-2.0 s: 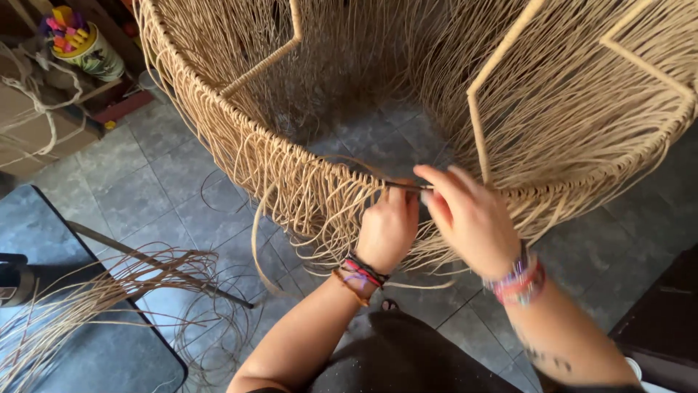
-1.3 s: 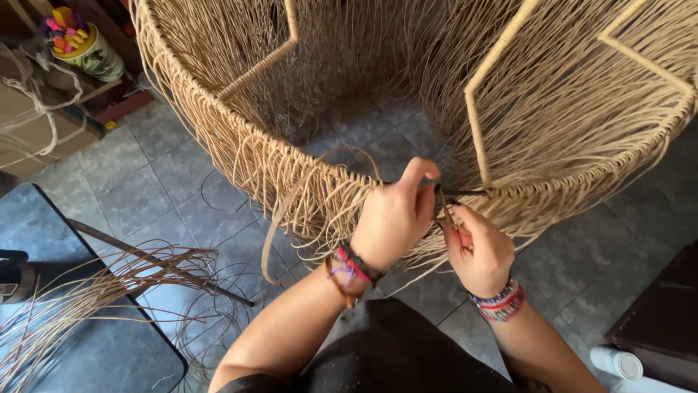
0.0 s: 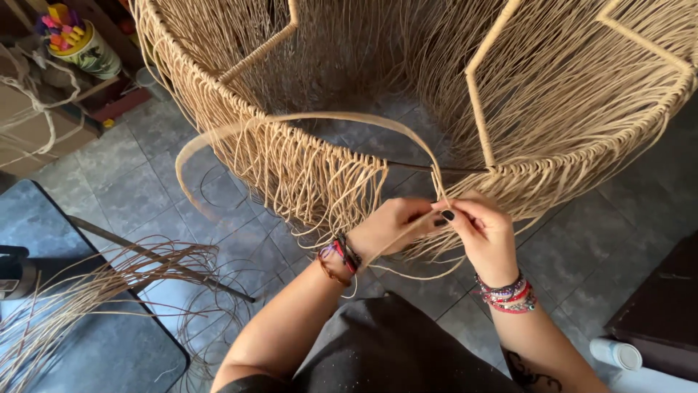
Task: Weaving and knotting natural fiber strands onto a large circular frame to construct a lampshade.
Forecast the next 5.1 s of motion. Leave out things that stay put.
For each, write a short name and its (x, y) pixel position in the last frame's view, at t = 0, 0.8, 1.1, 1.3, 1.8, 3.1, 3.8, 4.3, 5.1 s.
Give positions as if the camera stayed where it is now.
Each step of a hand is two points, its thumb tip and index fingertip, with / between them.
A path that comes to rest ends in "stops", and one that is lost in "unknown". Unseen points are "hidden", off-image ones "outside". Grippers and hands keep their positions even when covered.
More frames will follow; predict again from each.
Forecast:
tan fiber strand: (428, 158) (430, 186) (430, 189) (425, 195) (401, 215) (396, 169) (313, 83) (301, 87) (398, 175)
left hand: (438, 227)/(439, 227) (414, 258)/(400, 259) (413, 255)/(404, 249) (404, 266)/(401, 255) (385, 249)/(379, 206) (407, 135)/(404, 138) (364, 89)/(368, 132) (352, 81)/(358, 122) (353, 120)/(368, 160)
right hand: (441, 206)/(437, 200) (444, 208)/(441, 199) (437, 212)/(434, 202) (437, 211)/(432, 202) (419, 217)/(407, 205) (413, 214)/(411, 207) (407, 204)/(414, 234) (404, 211)/(410, 241) (406, 209)/(402, 242)

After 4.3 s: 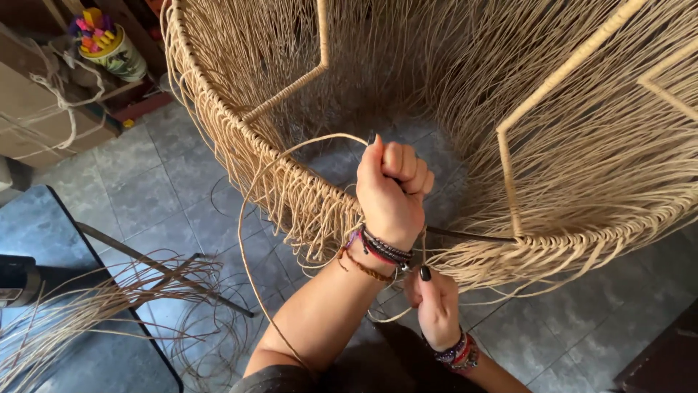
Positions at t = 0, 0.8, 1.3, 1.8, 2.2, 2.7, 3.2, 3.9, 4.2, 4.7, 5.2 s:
tan fiber strand: (327, 136) (421, 239) (317, 250) (321, 266) (277, 281) hidden hidden hidden hidden hidden hidden
left hand: (382, 139)/(385, 180) (382, 188)/(393, 226) (369, 293)/(383, 323) (390, 309)/(391, 336) (408, 288)/(425, 288) (371, 316)/(388, 281) (221, 390)/(222, 374) outside outside outside/(41, 391) outside/(70, 385)
right hand: (423, 271)/(426, 301) (426, 270)/(418, 302) (415, 300)/(417, 309) (423, 242)/(419, 234) (439, 228)/(414, 216) (436, 242)/(420, 219) outside (76, 377)/(50, 365) (106, 332)/(87, 325) (113, 328)/(89, 329) outside

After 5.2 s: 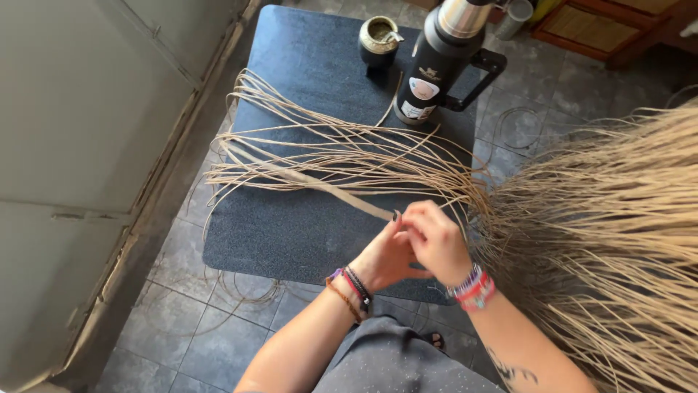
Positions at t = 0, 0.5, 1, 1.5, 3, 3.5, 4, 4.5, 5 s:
tan fiber strand: (349, 199) (402, 205) (449, 267) (505, 308) outside outside outside outside outside
left hand: (396, 216)/(434, 235) (440, 220)/(448, 237) (408, 206)/(422, 220) (512, 276)/(519, 287) outside outside outside outside outside
right hand: (409, 227)/(404, 226) (480, 274)/(469, 248) (511, 314)/(491, 308) (521, 361)/(513, 363) outside outside outside outside outside

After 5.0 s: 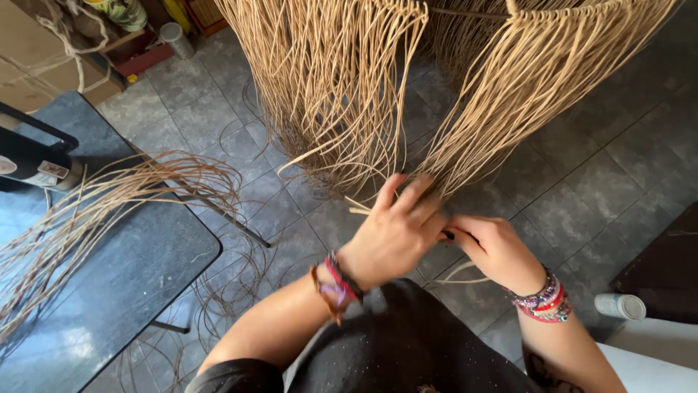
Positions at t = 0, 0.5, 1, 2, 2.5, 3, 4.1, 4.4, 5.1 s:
tan fiber strand: (447, 234) (448, 225) (445, 229) (453, 211) (459, 201) (440, 162) (415, 24) (417, 46) (459, 39)
left hand: (451, 230)/(439, 220) (434, 234)/(434, 203) (443, 232)/(431, 225) (451, 221)/(442, 216) (467, 218)/(460, 186) (391, 158)/(397, 154) (446, 74)/(426, 31) (445, 77)/(425, 43) (458, 45)/(466, 42)
right hand: (449, 230)/(444, 233) (471, 228)/(462, 233) (454, 227)/(460, 233) (466, 215)/(453, 213) (467, 206)/(456, 204) (497, 178)/(473, 164) (448, 22)/(437, 16) (457, 30)/(443, 25) (463, 96)/(457, 93)

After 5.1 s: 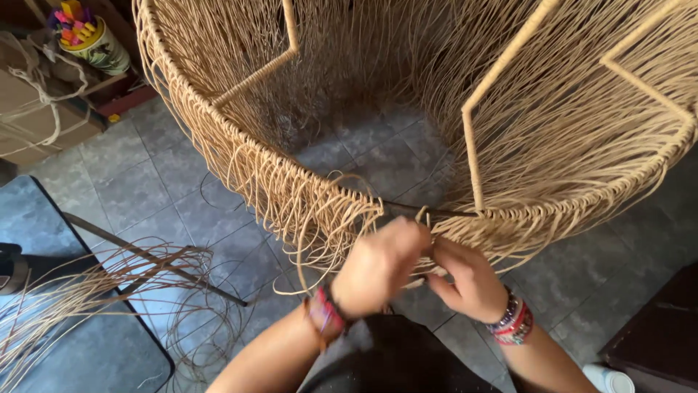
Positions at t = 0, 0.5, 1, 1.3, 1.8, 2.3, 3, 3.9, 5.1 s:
tan fiber strand: (422, 218) (422, 234) (422, 232) (415, 235) (409, 241) (406, 244) (406, 248) (401, 233) (403, 235)
left hand: (415, 248)/(424, 248) (415, 268)/(414, 253) (408, 272)/(409, 266) (392, 266)/(399, 262) (406, 277)/(414, 284) (417, 281)/(420, 290) (411, 315)/(400, 334) (407, 253)/(397, 264) (400, 259)/(399, 243)
right hand: (428, 269)/(422, 259) (432, 246)/(423, 242) (427, 249)/(430, 246) (447, 235)/(439, 236) (431, 238)/(424, 237) (426, 240)/(419, 238) (427, 238)/(420, 238) (422, 236)/(416, 234) (421, 239)/(408, 242)

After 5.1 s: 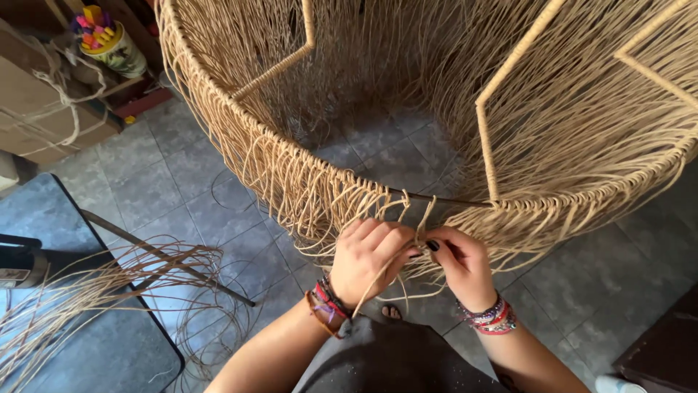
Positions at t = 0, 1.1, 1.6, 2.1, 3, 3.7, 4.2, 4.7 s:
tan fiber strand: (418, 229) (416, 218) (401, 224) (404, 212) (376, 218) (360, 203) hidden hidden
left hand: (416, 252)/(415, 236) (388, 150)/(398, 185) (344, 103)/(364, 147) (386, 260)/(402, 278) (382, 265)/(385, 264) (362, 239)/(387, 236) (307, 298)/(318, 281) (145, 388)/(140, 370)
right hand: (435, 234)/(422, 237) (423, 239)/(428, 267) (403, 254)/(413, 285) (394, 274)/(388, 273) (403, 208)/(411, 204) (387, 191)/(384, 182) (347, 273)/(321, 267) (208, 377)/(169, 377)

